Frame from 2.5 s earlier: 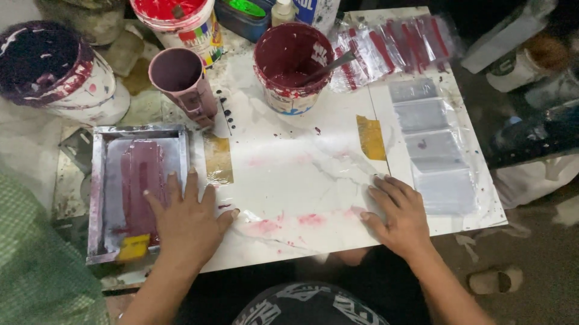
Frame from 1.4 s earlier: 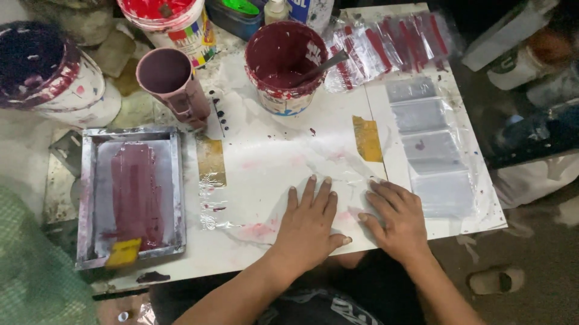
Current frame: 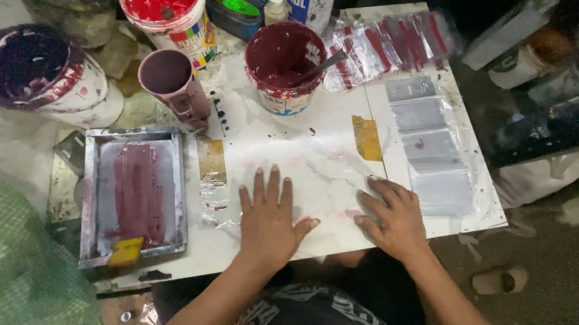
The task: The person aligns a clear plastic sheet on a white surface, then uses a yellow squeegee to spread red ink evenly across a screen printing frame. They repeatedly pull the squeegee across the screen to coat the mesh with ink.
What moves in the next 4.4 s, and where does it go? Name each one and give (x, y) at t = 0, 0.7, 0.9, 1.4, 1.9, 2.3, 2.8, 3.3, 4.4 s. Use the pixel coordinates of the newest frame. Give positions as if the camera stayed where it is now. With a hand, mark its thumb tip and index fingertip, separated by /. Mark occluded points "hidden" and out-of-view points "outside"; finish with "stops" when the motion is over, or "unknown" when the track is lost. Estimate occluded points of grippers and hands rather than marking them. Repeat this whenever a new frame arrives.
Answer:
screen printing frame with red ink: (134, 196) (134, 196) (134, 196) (141, 193) (142, 189) (151, 198) (275, 194) (323, 180) (322, 178)
left hand: (318, 219)/(290, 179) (290, 225)/(262, 190) (233, 217)/(207, 195) (94, 227)/(78, 235) (87, 235)/(92, 237) (104, 250)/(90, 255) (235, 234)/(224, 233) (289, 213)/(281, 214) (293, 216)/(283, 224)
right hand: (357, 217)/(359, 195) (356, 218)/(359, 197) (355, 216)/(357, 194) (361, 216)/(367, 191) (366, 214)/(370, 189) (372, 211)/(376, 192) (358, 242)/(356, 230) (372, 237)/(373, 237) (381, 234)/(380, 226)

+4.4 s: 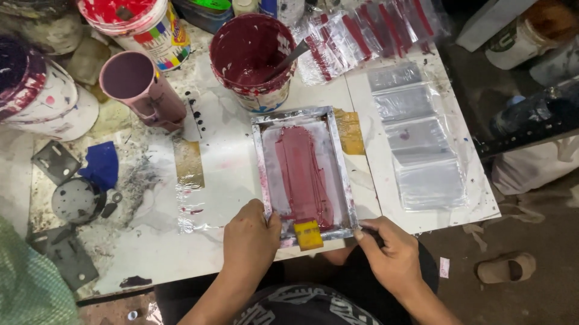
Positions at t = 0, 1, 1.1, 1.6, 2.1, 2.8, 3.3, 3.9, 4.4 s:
screen printing frame with red ink: (303, 174) (306, 176) (307, 176) (311, 165) (320, 168) (319, 166) (325, 160) (328, 146) (330, 156)
left hand: (272, 215)/(262, 223) (277, 216)/(265, 220) (278, 215)/(267, 219) (281, 205)/(270, 206) (288, 207)/(278, 211) (287, 205)/(278, 209) (291, 200)/(284, 205) (295, 182)/(288, 186) (302, 197)/(290, 198)
right hand: (360, 231)/(360, 223) (367, 232)/(366, 223) (368, 231)/(368, 222) (378, 223)/(376, 211) (383, 221)/(380, 210) (378, 219)/(375, 210) (385, 212)/(381, 207) (387, 192)/(384, 190) (392, 207)/(389, 203)

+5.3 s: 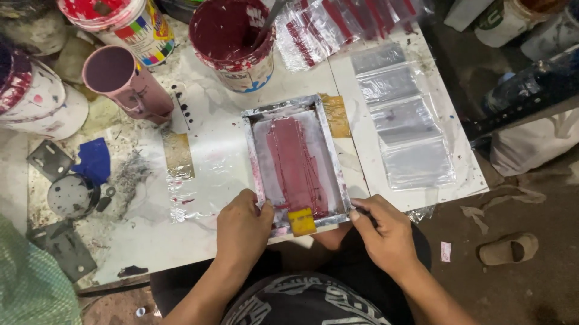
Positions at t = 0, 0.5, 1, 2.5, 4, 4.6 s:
left hand: (266, 204)/(257, 207) (258, 207)/(247, 207) (264, 204)/(255, 208) (269, 201)/(259, 206) (271, 200)/(262, 206) (280, 202)/(270, 209)
right hand: (355, 213)/(350, 200) (345, 219)/(340, 202) (351, 215)/(347, 198) (353, 210)/(353, 196) (356, 204)/(353, 195) (363, 206)/(361, 196)

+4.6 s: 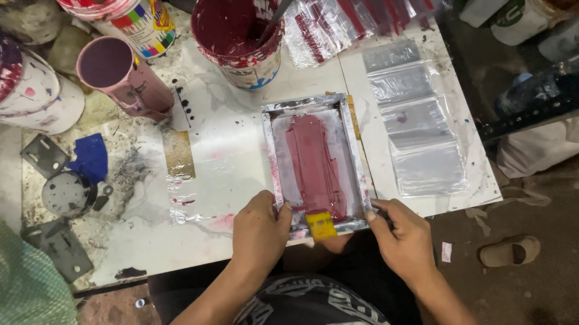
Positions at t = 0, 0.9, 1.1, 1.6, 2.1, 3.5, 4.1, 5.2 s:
screen printing frame with red ink: (315, 164) (324, 165) (321, 166) (298, 167) (300, 157) (323, 145) (323, 146) (322, 153)
left hand: (285, 206)/(274, 213) (294, 206)/(281, 218) (288, 206)/(277, 215) (268, 209)/(257, 211) (269, 198)/(260, 203) (292, 184)/(282, 187) (292, 185)/(282, 191) (291, 193)/(280, 202)
right hand: (372, 214)/(370, 203) (381, 214)/(378, 203) (376, 214)/(373, 202) (372, 213)/(361, 195) (371, 225)/(363, 223) (365, 236)/(355, 214) (366, 237)/(354, 213) (365, 234)/(358, 223)

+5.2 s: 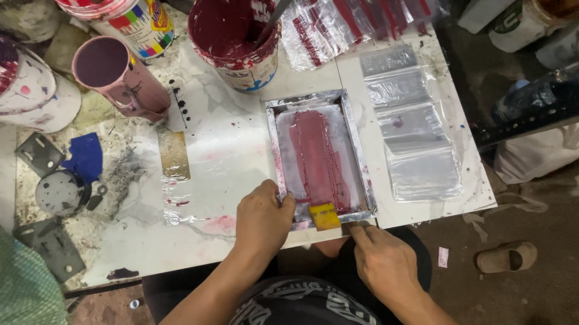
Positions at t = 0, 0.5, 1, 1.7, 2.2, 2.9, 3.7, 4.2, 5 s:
screen printing frame with red ink: (319, 156) (319, 157) (320, 157) (320, 165) (322, 165) stops
left hand: (287, 196)/(276, 205) (287, 196)/(276, 206) (288, 196)/(278, 207) (290, 202)/(280, 215) (291, 203)/(280, 217) (293, 206)/(282, 219) (292, 206)/(281, 219) (295, 207)/(283, 214) (232, 218)/(235, 203)
right hand: (361, 238)/(354, 227) (360, 246)/(351, 225) (363, 255)/(352, 231) (361, 253)/(352, 232) (360, 252)/(353, 234) (362, 251)/(351, 235) (354, 255)/(351, 236) (378, 211)/(383, 192) (369, 209)/(377, 188)

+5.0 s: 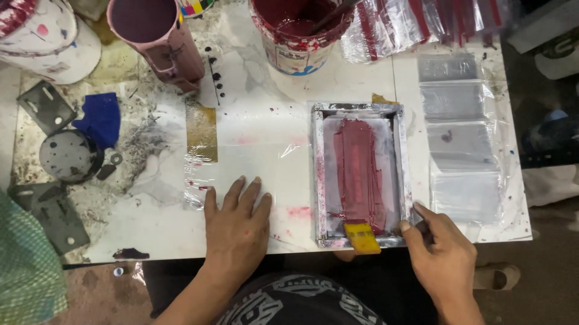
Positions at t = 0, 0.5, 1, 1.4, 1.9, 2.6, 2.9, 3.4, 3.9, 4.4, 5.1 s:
left hand: (259, 213)/(265, 198) (283, 212)/(276, 182) (302, 221)/(294, 183) (302, 220)/(293, 184) (328, 245)/(307, 202) (298, 213)/(265, 170) (309, 225)/(285, 172) (330, 231)/(320, 196) (331, 227)/(320, 196) (329, 226)/(318, 200) (327, 206)/(326, 190)
right hand: (407, 226)/(417, 204) (406, 225)/(414, 207) (401, 224)/(413, 205) (402, 224)/(413, 204) (402, 223)/(413, 205) (403, 223)/(413, 208) (403, 224)/(413, 207) (402, 224)/(412, 207) (400, 224)/(413, 206) (401, 221)/(408, 194) (398, 183)/(405, 158)

